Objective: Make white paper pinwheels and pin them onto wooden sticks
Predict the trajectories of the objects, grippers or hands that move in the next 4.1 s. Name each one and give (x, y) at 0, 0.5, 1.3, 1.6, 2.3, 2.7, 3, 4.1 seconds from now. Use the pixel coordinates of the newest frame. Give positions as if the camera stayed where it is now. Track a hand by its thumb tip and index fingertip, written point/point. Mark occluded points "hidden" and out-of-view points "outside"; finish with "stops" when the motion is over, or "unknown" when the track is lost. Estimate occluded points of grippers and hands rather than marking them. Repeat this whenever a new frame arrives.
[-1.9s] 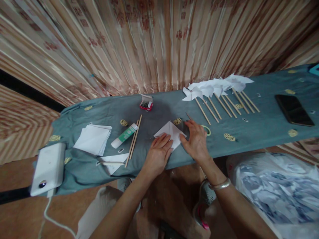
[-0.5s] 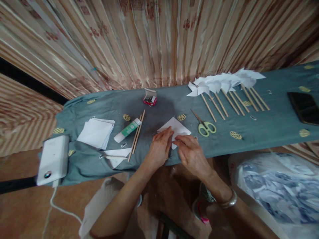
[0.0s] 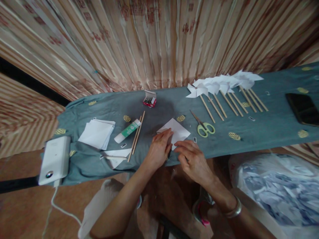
green and white glue tube: (128, 131) (128, 131) (131, 129) (130, 130) (180, 142) (194, 130) (192, 131) (182, 124)
small white glue cap: (118, 139) (118, 139) hidden hidden (163, 156) (148, 132) (152, 127) (151, 125)
left hand: (169, 144)/(174, 131) (167, 144)/(170, 133) (135, 137)/(133, 127) (123, 138)/(123, 131) (174, 152)/(176, 150) (155, 133)/(153, 129) (150, 129)/(155, 120) (178, 156)/(177, 142)
right hand: (181, 151)/(172, 150) (179, 142)/(179, 132) (178, 142)/(178, 128) (176, 140)/(176, 128) (175, 148)/(172, 147) (199, 126)/(191, 128) (193, 128)/(190, 127) (172, 131)/(178, 128)

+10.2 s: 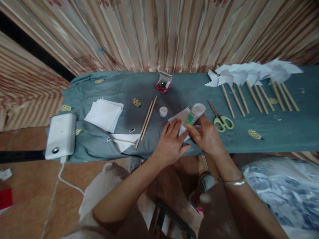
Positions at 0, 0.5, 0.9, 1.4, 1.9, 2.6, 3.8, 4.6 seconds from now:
green and white glue tube: (194, 115) (231, 115) (222, 119) (223, 121) (215, 120) (208, 123) (138, 111) (138, 112)
small white glue cap: (163, 112) (163, 112) (163, 112) (180, 113) (192, 121) (189, 125) (126, 121) (128, 120)
left hand: (189, 147)/(188, 131) (189, 147)/(191, 129) (165, 116)/(165, 101) (181, 115)/(177, 108) (196, 129)/(191, 117) (191, 131)/(189, 121) (159, 128)/(159, 117) (183, 135)/(184, 133)
right hand: (184, 124)/(190, 119) (219, 115)/(221, 115) (226, 115)/(217, 116) (233, 117)/(228, 118) (226, 118)/(222, 118) (218, 121)/(212, 121) (194, 135)/(187, 127) (199, 137)/(191, 130)

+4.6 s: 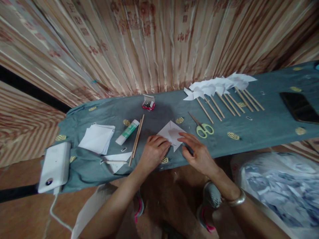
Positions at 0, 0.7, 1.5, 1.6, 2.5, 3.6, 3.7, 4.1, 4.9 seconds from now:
white paper square for pinwheel: (171, 135) (174, 141) (175, 141) (175, 141) (175, 141) stops
left hand: (170, 147)/(171, 145) (174, 154)/(175, 149) (173, 153)/(177, 151) (174, 153)/(178, 152) (174, 155)/(177, 153) (173, 153)/(176, 150) stops
right hand: (184, 147)/(176, 142) (179, 149)/(177, 151) (179, 149)/(178, 150) (179, 149)/(178, 149) (179, 147)/(177, 151) (179, 147)/(178, 149) (180, 147)/(178, 149) (179, 147)/(178, 149) (180, 149)/(173, 146)

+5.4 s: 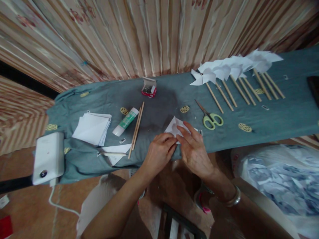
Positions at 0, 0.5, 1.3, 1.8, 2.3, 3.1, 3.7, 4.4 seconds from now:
white paper square for pinwheel: (175, 131) (174, 133) (170, 135) (172, 137) (170, 135) stops
left hand: (176, 144)/(179, 142) (168, 140)/(172, 139) (173, 151)/(174, 147) (172, 153)/(173, 152) (171, 152)/(174, 149) stops
right hand: (182, 143)/(172, 138) (190, 141)/(183, 127) (184, 149)/(176, 141) (179, 148)/(177, 149) (175, 142)/(173, 144) (175, 142)/(174, 142) (174, 141)/(171, 140) (173, 145)/(167, 142)

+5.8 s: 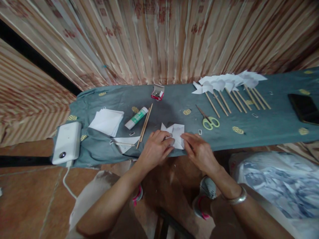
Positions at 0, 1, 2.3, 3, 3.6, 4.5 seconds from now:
left hand: (173, 146)/(174, 141) (172, 149)/(171, 150) (172, 150)/(173, 149) (172, 150)/(173, 150) (171, 150)/(173, 150) (171, 146)/(172, 146)
right hand: (185, 142)/(178, 137) (179, 144)/(177, 144) (178, 141)/(176, 141) (176, 142)/(174, 139) (177, 144)/(171, 139) (176, 144)/(168, 140)

